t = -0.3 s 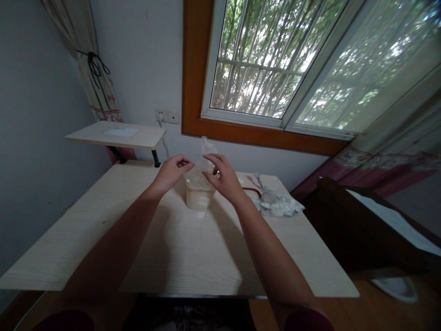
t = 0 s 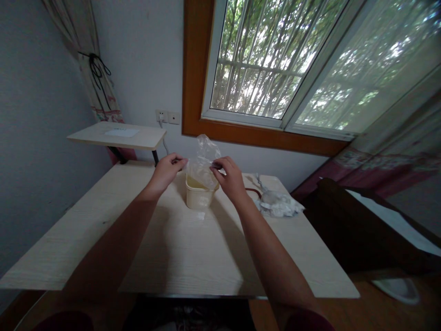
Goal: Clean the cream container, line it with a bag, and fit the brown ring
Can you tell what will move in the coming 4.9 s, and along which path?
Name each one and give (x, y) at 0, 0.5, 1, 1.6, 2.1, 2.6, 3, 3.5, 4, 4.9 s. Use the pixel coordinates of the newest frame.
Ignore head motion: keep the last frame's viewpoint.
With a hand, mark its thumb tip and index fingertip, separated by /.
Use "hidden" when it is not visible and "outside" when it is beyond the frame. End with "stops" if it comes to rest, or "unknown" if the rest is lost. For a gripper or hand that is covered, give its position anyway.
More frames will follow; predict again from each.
cream square container: (201, 189) (201, 189) (201, 189) (201, 189) (201, 189) (201, 189) (201, 189) (201, 190) (204, 200) (204, 198)
clear plastic bag: (203, 162) (197, 162) (201, 164) (202, 169) (201, 180) (203, 177) (202, 174) (202, 175) (204, 188) (203, 191)
left hand: (188, 161)/(185, 163) (172, 158)/(168, 152) (189, 180)/(191, 171) (177, 173)/(180, 175) (175, 191)/(176, 196) (179, 184)/(182, 172) (184, 174)/(187, 164) (190, 168)/(191, 163) (188, 176)/(184, 178) (185, 181)/(184, 176)
right hand: (212, 168)/(210, 165) (215, 176)/(212, 174) (217, 178)/(213, 177) (224, 183)/(220, 183) (227, 196)/(223, 195) (226, 188)/(220, 182) (221, 183)/(218, 171) (217, 177)/(216, 168) (223, 184)/(224, 186) (224, 192)/(224, 191)

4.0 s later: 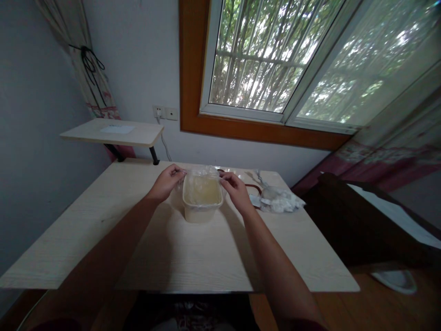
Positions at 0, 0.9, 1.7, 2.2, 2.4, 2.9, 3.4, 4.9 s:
cream square container: (202, 198) (202, 195) (201, 197) (202, 193) (204, 183) (201, 185) (206, 187) (197, 196)
clear plastic bag: (203, 185) (202, 188) (201, 188) (202, 185) (203, 182) (201, 184) (206, 185) (197, 196)
left hand: (186, 173)/(182, 174) (183, 178)/(183, 173) (193, 194)/(190, 200) (184, 174)/(182, 176) (188, 174)/(183, 178) (187, 179)/(181, 184) (193, 181)/(187, 186) (203, 195)/(203, 196)
right hand: (222, 181)/(223, 182) (223, 189)/(223, 188) (211, 200)/(212, 204) (210, 204)/(212, 199) (209, 202)/(210, 202) (214, 204)/(210, 204) (224, 205)/(220, 196) (215, 193)/(214, 185)

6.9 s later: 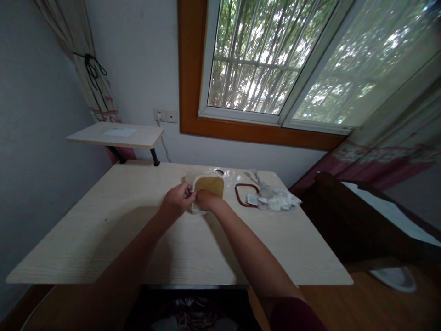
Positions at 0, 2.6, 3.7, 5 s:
cream square container: (207, 191) (191, 191) (202, 185) (212, 191)
clear plastic bag: (206, 190) (191, 192) (201, 185) (212, 190)
left hand: (194, 193)/(190, 194) (207, 182)/(204, 177) (180, 194)/(193, 193) (199, 200)/(195, 202)
right hand: (193, 200)/(193, 201) (204, 214)/(199, 211) (211, 204)/(209, 203) unknown

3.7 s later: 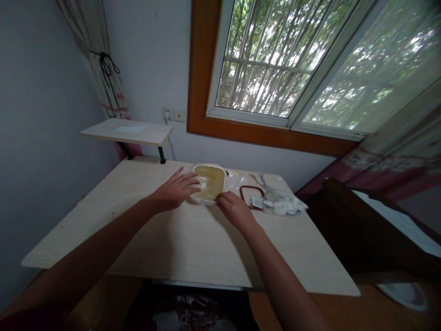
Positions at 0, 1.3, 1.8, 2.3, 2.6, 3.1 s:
cream square container: (208, 184) (218, 191) (218, 191) (221, 191) (220, 194) (208, 185)
clear plastic bag: (207, 184) (218, 189) (218, 190) (221, 189) (220, 192) (208, 184)
left hand: (187, 192)/(199, 191) (204, 199)/(201, 201) (203, 199)/(200, 200) (205, 200)/(202, 201) (204, 201)/(201, 203) (195, 191)/(191, 193)

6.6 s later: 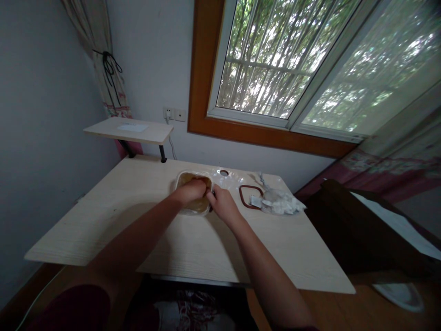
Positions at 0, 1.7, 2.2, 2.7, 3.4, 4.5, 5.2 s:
cream square container: (194, 193) (198, 192) (194, 195) (197, 192) (209, 184) (202, 182) (202, 182)
clear plastic bag: (194, 193) (198, 192) (194, 195) (197, 192) (209, 184) (201, 181) (202, 181)
right hand: (208, 191)/(207, 194) (213, 190)/(211, 192) (208, 195)/(207, 196) (211, 192)/(213, 194) (221, 183)/(221, 189) (212, 199)/(214, 193) (215, 199)/(213, 197)

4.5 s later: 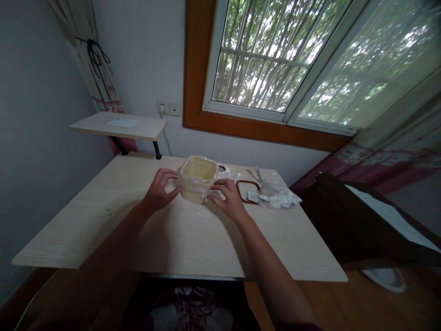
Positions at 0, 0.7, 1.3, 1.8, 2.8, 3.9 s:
left hand: (181, 187)/(179, 177) (180, 190)/(182, 190) (178, 191)/(181, 188) (181, 189)/(181, 190) (180, 191)/(180, 191) (177, 189)/(175, 195)
right hand: (210, 196)/(211, 190) (212, 196)/(210, 194) (215, 191)/(212, 189) (213, 186)/(212, 182) (212, 196)/(210, 196) (212, 199)/(207, 198)

